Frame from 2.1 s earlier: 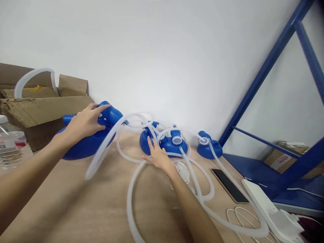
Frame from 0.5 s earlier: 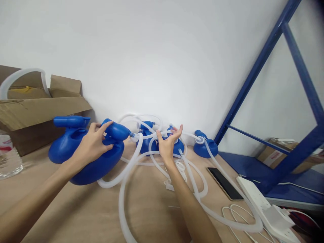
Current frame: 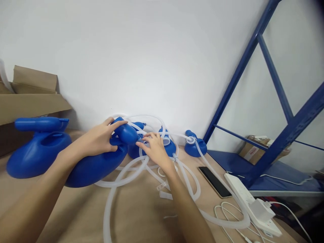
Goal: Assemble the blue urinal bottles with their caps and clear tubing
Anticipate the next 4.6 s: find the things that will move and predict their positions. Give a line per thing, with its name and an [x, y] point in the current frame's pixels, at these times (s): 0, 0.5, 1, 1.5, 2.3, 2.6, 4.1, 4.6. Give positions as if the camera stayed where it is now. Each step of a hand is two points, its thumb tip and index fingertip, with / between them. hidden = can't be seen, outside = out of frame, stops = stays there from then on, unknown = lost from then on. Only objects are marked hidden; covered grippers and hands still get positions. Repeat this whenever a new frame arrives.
blue urinal bottle: [99, 162] [93, 161] [101, 160] [102, 165] [102, 168] [101, 169] [61, 152] [61, 152]
blue urinal bottle: [136, 147] [136, 147] [136, 147] [136, 147] [136, 147] [136, 147] [136, 147] [115, 142]
clear corrugated tube: [124, 181] [120, 172] [122, 182] [126, 169] [125, 175] [122, 173] [83, 178] [83, 178]
left hand: [117, 144]/[127, 122] [113, 143]/[126, 120] [119, 142]/[130, 119] [119, 141]/[124, 117] [123, 142]/[126, 115] [122, 142]/[125, 115] [74, 134]/[65, 116] [82, 136]/[64, 118]
right hand: [135, 143]/[138, 141] [134, 145]/[134, 146] [136, 149]/[137, 152] [142, 142]/[139, 144] [134, 141]/[139, 131] [132, 140]/[140, 143] [137, 154]/[142, 144] [133, 139]/[144, 132]

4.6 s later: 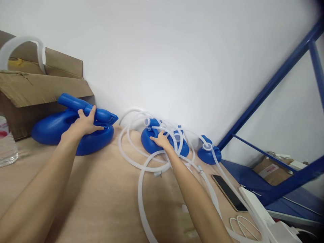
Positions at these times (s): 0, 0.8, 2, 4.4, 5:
blue urinal bottle: [152, 138] [141, 149] [132, 159] [135, 162] [133, 158]
translucent round cap: [147, 122] [135, 125] hidden [215, 172] [215, 172]
left hand: [109, 126]/[94, 107] [141, 127]/[134, 118] [130, 130]/[132, 128] [168, 135]/[165, 134] [141, 124]/[132, 126]
right hand: [151, 136]/[161, 131] [151, 137]/[152, 137] [135, 147]/[148, 126] [141, 139]/[150, 126] [138, 141]/[150, 128]

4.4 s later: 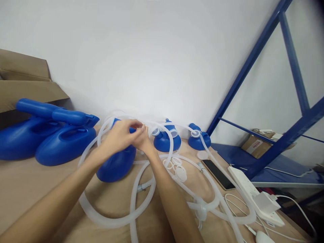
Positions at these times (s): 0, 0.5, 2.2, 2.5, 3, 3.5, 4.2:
clear corrugated tube: [215, 189] [215, 189] [215, 189] [215, 189] [215, 189] [209, 185] [208, 189]
white plastic ring: hidden [109, 126] [192, 170] stops
left hand: [144, 127]/[144, 127] [117, 121]/[109, 124] [159, 133]/[156, 135] [120, 122]/[116, 125] [119, 126]/[117, 129] [119, 127]/[116, 131] [122, 137]/[125, 125]
right hand: [122, 137]/[131, 121] [117, 139]/[131, 123] [123, 135]/[129, 122] [129, 136]/[128, 123] [134, 126]/[134, 129] [137, 126]/[138, 129] [148, 113]/[144, 119]

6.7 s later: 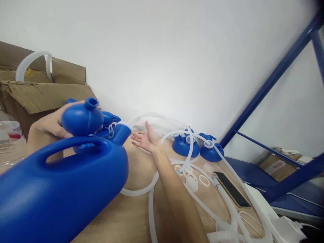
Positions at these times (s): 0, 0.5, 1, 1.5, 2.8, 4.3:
blue urinal bottle: [66, 182] [110, 187] [114, 173] [115, 166] [117, 165] [118, 167]
left hand: [88, 128]/[100, 110] [120, 149]/[136, 134] [115, 138]/[133, 129] [121, 151]/[138, 133] unknown
right hand: [146, 120]/[135, 129] [137, 147]/[144, 140] [140, 148]/[135, 138] [137, 147]/[138, 143] [154, 150]/[144, 140] [149, 139]/[155, 147]

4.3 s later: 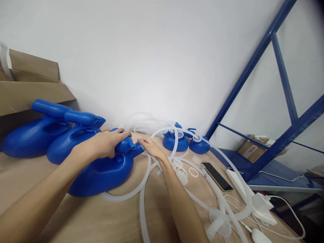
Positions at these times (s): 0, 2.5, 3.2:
blue urinal bottle: [103, 171] [83, 188] [76, 194]
left hand: [109, 153]/[131, 137] [109, 160]/[137, 146] [96, 158]/[116, 132]
right hand: [137, 138]/[143, 145] [130, 137]/[131, 145] [130, 139]/[139, 148]

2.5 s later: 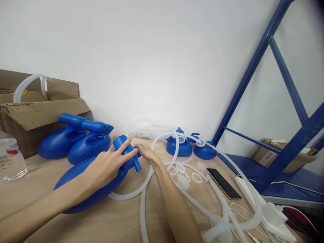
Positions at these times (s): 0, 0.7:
left hand: [114, 160]/[137, 149] [104, 158]/[120, 137]

